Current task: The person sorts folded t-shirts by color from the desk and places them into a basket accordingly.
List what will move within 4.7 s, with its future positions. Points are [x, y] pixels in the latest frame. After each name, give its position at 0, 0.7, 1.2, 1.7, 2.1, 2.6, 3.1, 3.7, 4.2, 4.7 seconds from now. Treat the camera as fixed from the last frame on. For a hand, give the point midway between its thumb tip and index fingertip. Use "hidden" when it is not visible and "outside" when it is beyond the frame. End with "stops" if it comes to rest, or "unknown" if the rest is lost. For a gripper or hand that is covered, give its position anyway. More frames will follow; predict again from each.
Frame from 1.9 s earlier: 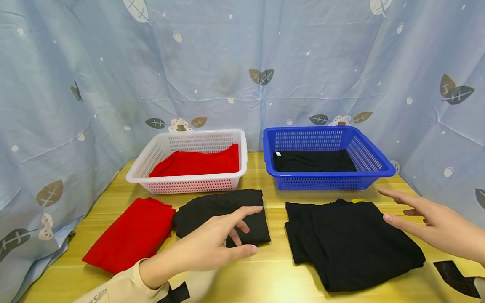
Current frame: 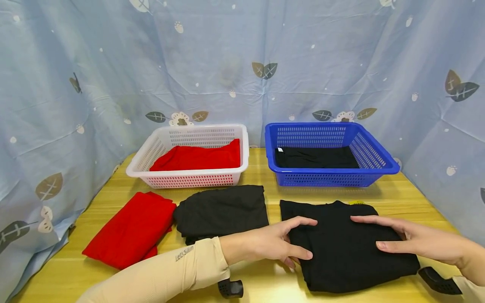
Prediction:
folded black t-shirt with yellow tag: [348, 243] [346, 243] [343, 240] [343, 235] [341, 232] [343, 221] [344, 198] [339, 168] [334, 155] [329, 146]
left hand: [314, 240] [311, 244] [310, 242] [306, 239] [305, 233] [305, 219] [301, 191] [299, 162] [297, 150] [296, 142]
right hand: [365, 228] [364, 233] [360, 232] [362, 231] [362, 226] [365, 216] [365, 191] [357, 161] [349, 146] [346, 136]

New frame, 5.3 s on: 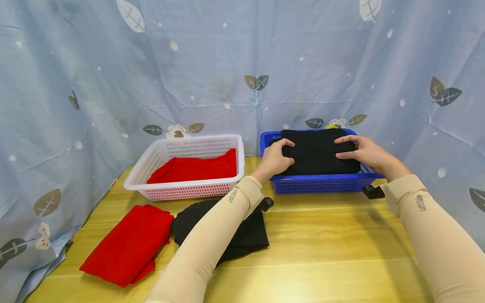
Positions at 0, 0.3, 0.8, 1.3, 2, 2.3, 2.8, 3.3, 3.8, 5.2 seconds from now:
folded black t-shirt with yellow tag: [317, 153] [317, 158] [319, 161] [319, 163] [309, 164] stops
folded charcoal-black t-shirt: [238, 233] [238, 233] [238, 233] [238, 233] [238, 233] [238, 233] [238, 233] [238, 233] [238, 233] [218, 230]
left hand: [292, 152] [292, 156] [291, 161] [291, 160] [296, 159] [288, 157] [269, 165] [246, 187] [216, 208] [189, 230]
right hand: [334, 148] [332, 154] [334, 160] [339, 157] [335, 159] [329, 156] [316, 156] [296, 168] [280, 188] [251, 221]

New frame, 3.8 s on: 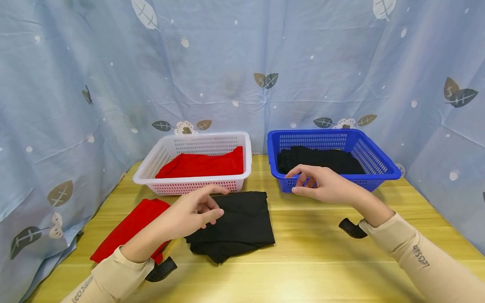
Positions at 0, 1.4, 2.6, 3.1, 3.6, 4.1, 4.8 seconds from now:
folded charcoal-black t-shirt: [230, 225] [229, 224] [238, 230] [240, 231] [241, 232] [244, 233] [249, 226]
left hand: [224, 205] [196, 225] [199, 222] [208, 217] [214, 216] [217, 217] [219, 210]
right hand: [288, 186] [258, 218] [272, 222] [266, 220] [264, 224] [267, 223] [275, 217]

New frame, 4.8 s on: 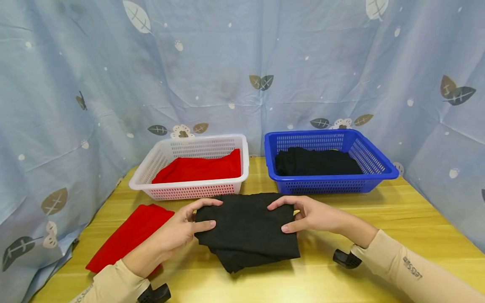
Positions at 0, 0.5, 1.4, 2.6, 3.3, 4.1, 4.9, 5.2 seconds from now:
folded charcoal-black t-shirt: [247, 230] [262, 210] [310, 153] [324, 154] [325, 155] [322, 157] [309, 156] [309, 156]
left hand: [217, 214] [228, 188] [270, 136] [295, 147] [290, 151] [287, 153] [277, 151] [263, 152]
right hand: [273, 220] [287, 201] [322, 145] [330, 150] [335, 157] [333, 158] [313, 152] [299, 150]

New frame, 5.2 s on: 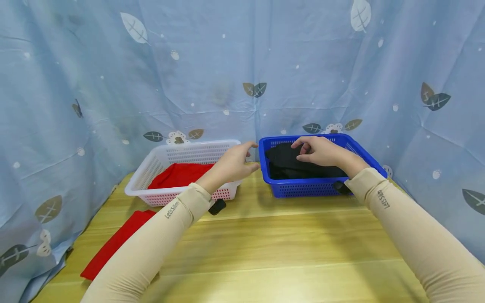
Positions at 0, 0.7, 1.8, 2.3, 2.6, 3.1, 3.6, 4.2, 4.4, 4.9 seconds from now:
folded red t-shirt: [117, 243] [117, 243] [117, 243] [117, 243] [117, 243] [135, 239] [139, 244] [146, 245] stops
left hand: [257, 156] [214, 170] [139, 214] [112, 237] [102, 251] [109, 258] [117, 261] [118, 254] [109, 249] [121, 246]
right hand: [292, 154] [252, 163] [205, 197] [184, 217] [174, 223] [165, 234] [171, 243] [175, 250] [172, 236] [165, 238]

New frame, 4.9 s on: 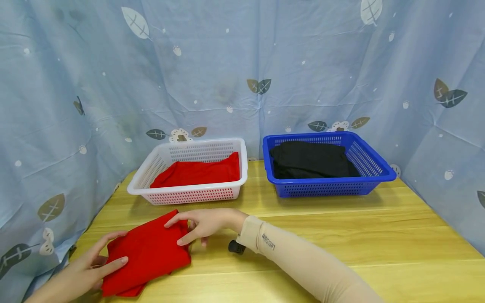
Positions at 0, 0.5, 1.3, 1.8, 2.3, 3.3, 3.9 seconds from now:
folded red t-shirt: [148, 253] [152, 259] [164, 258] [170, 253] [177, 237] [188, 174] [191, 163]
left hand: [124, 247] [136, 251] [148, 252] [152, 246] [155, 231] [170, 170] [178, 158]
right hand: [169, 238] [168, 251] [183, 250] [189, 244] [196, 230] [206, 171] [206, 160]

